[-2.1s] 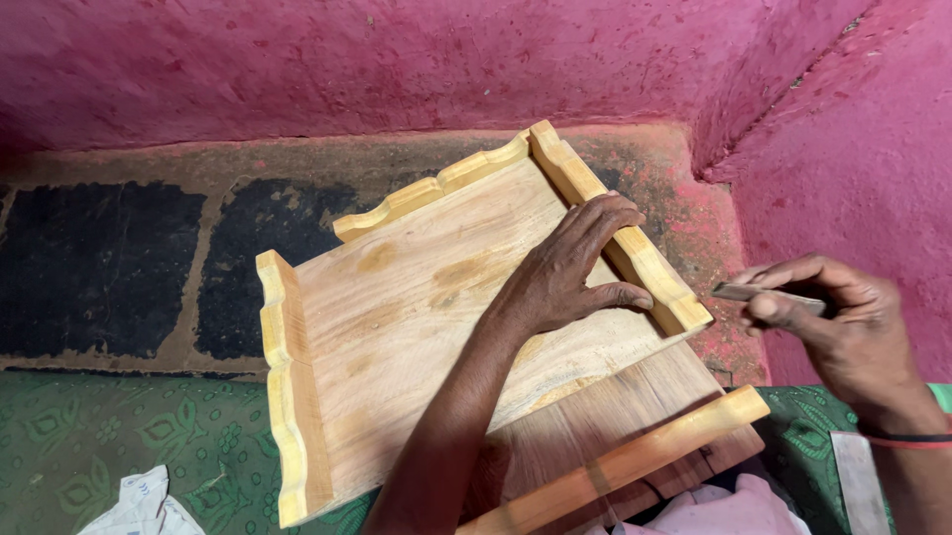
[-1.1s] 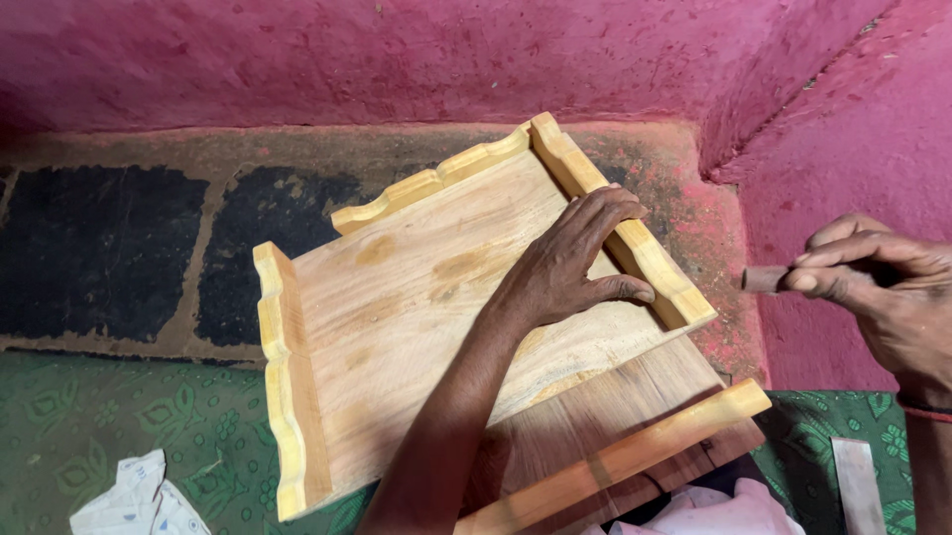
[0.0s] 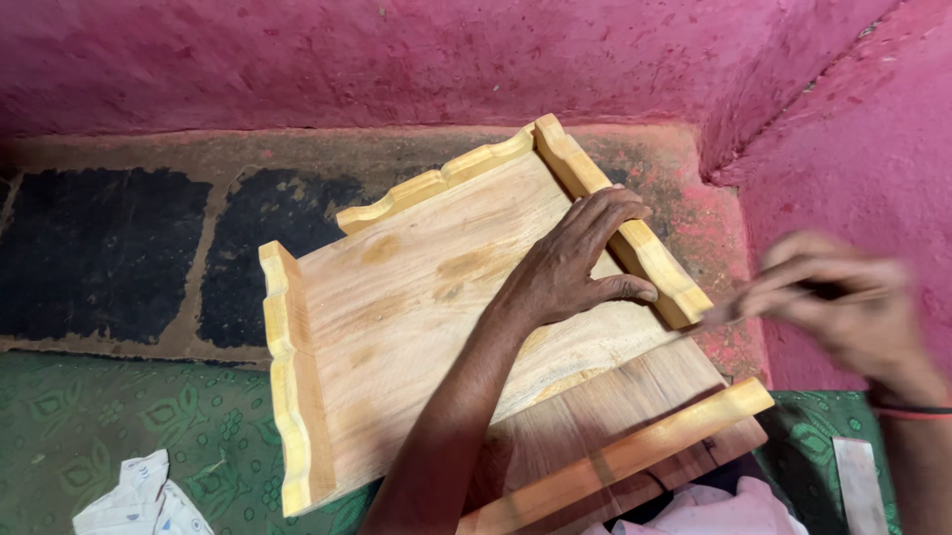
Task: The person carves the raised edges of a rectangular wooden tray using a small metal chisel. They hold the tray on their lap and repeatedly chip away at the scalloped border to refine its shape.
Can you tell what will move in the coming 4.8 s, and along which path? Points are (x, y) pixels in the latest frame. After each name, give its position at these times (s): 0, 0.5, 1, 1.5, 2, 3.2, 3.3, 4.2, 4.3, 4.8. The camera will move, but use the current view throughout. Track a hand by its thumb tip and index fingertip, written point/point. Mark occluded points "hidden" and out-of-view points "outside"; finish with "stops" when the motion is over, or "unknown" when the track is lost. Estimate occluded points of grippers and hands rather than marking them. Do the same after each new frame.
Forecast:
small thin flat brownish hand tool: (751, 305) (722, 275) (693, 244) (731, 303) (713, 320) (722, 324) (721, 322) (711, 329) (732, 323) (733, 265)
right hand: (754, 301)/(749, 292) (770, 268)/(739, 227) (712, 215)/(695, 198) (758, 312)/(739, 300) (722, 316)/(727, 315) (721, 314)/(744, 310) (719, 315)/(742, 312) (710, 342)/(726, 333) (731, 329)/(745, 322) (752, 252)/(721, 276)

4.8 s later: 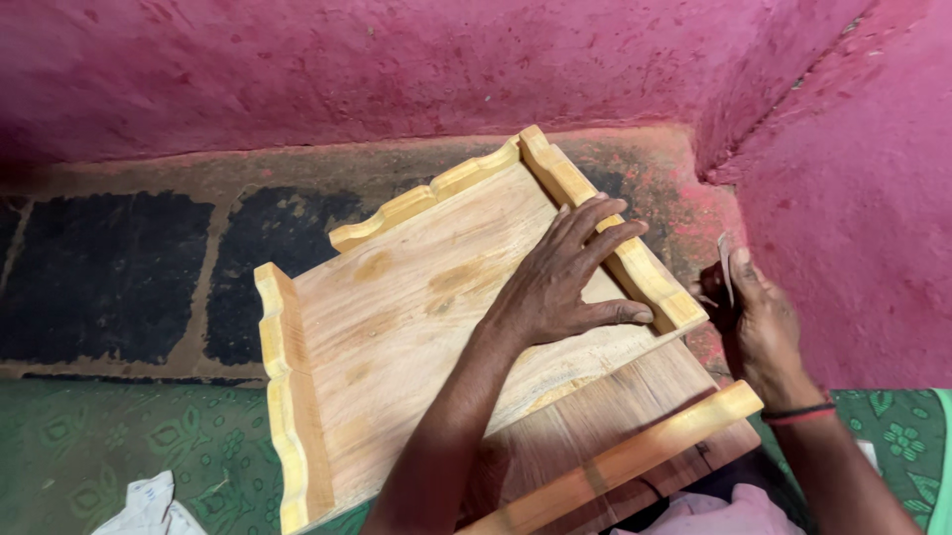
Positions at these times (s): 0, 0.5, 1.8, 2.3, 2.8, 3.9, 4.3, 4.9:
small thin flat brownish hand tool: (726, 267) (733, 309) (723, 318) (718, 327) (703, 331) (710, 324) (718, 330) (715, 330)
left hand: (648, 323)/(640, 226) (676, 307)/(648, 210) (653, 299)/(652, 221) (656, 298)/(654, 215) stops
right hand: (744, 254)/(714, 279) (755, 293)/(698, 292) (707, 325)/(740, 331) (706, 324)/(740, 335) (704, 333)/(743, 342) (709, 329)/(745, 340) (708, 326)/(742, 332) (708, 324)/(741, 333)

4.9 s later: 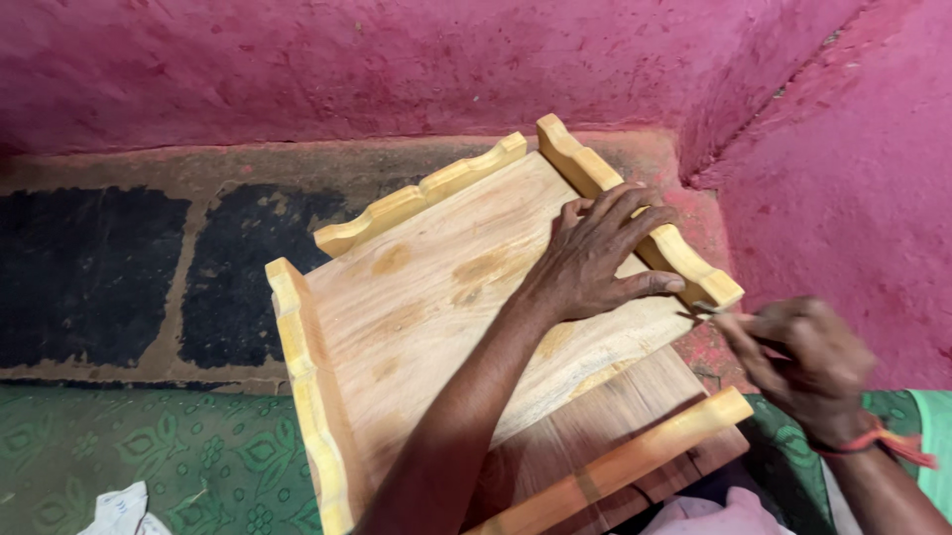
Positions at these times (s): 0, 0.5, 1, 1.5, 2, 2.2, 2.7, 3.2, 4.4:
right hand: (727, 314)/(760, 322) (725, 325)/(765, 339) (728, 320)/(766, 330) (727, 319)/(763, 328) (731, 323)/(767, 342) (729, 320)/(761, 337) (720, 318)/(749, 329) (726, 320)/(753, 332) (726, 322)/(755, 335)

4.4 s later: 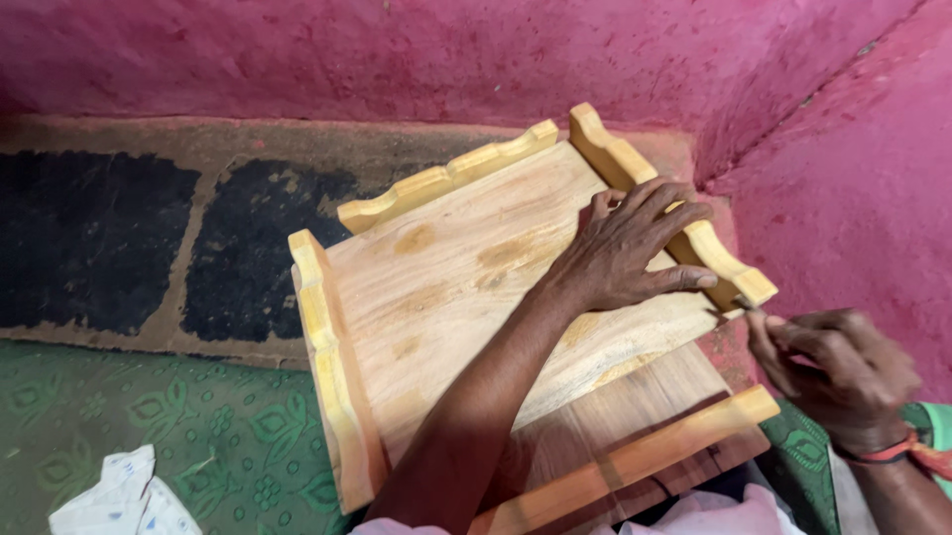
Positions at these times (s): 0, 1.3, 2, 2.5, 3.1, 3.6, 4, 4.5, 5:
small thin flat brownish hand tool: (766, 318) (811, 303) (771, 307) (756, 316) (758, 316) (748, 319) (755, 318) (816, 315) (738, 322)
right hand: (748, 324)/(779, 339) (806, 311)/(836, 312) (758, 320)/(776, 314) (754, 317)/(772, 308) (754, 318)/(769, 308) (744, 326)/(766, 321) (747, 322)/(772, 322) (802, 322)/(828, 310) (741, 317)/(759, 314)

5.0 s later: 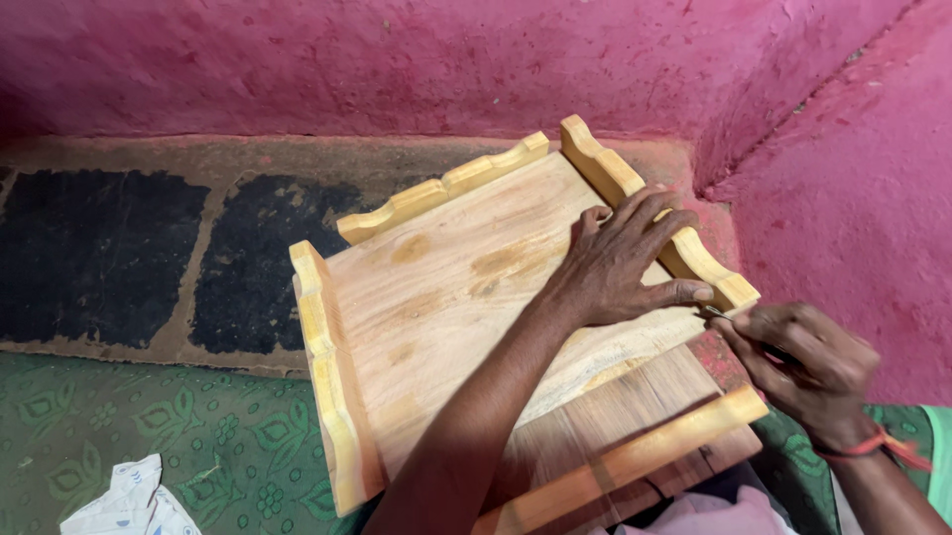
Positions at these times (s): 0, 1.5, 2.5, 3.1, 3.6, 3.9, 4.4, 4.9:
small thin flat brownish hand tool: (736, 325) (741, 327) (764, 320) (756, 325) (742, 329) (739, 328) (768, 318) (737, 324)
right hand: (739, 320)/(757, 317) (740, 336)/(759, 333) (746, 329)/(765, 329) (735, 327)/(757, 336) (740, 327)/(764, 336) (737, 331)/(758, 338) (741, 323)/(762, 323) (739, 327)/(762, 329)

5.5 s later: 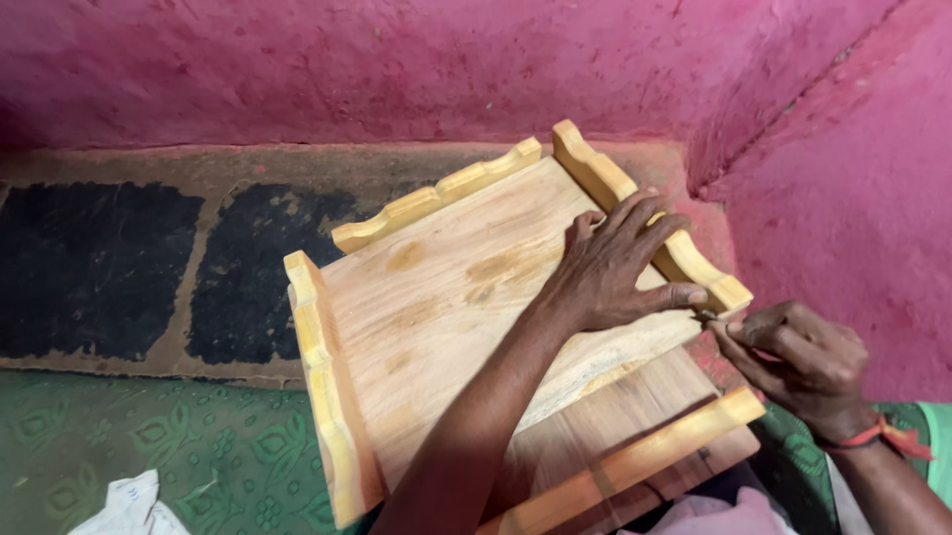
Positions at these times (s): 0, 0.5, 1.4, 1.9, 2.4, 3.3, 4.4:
small thin flat brownish hand tool: (736, 328) (774, 321) (776, 307) (764, 310) (740, 318) (763, 316) (749, 321)
right hand: (735, 330)/(757, 336) (746, 322)/(765, 327) (776, 311)/(807, 311) (757, 319)/(770, 307) (748, 330)/(751, 316) (751, 330)/(767, 320) (740, 338)/(753, 327)

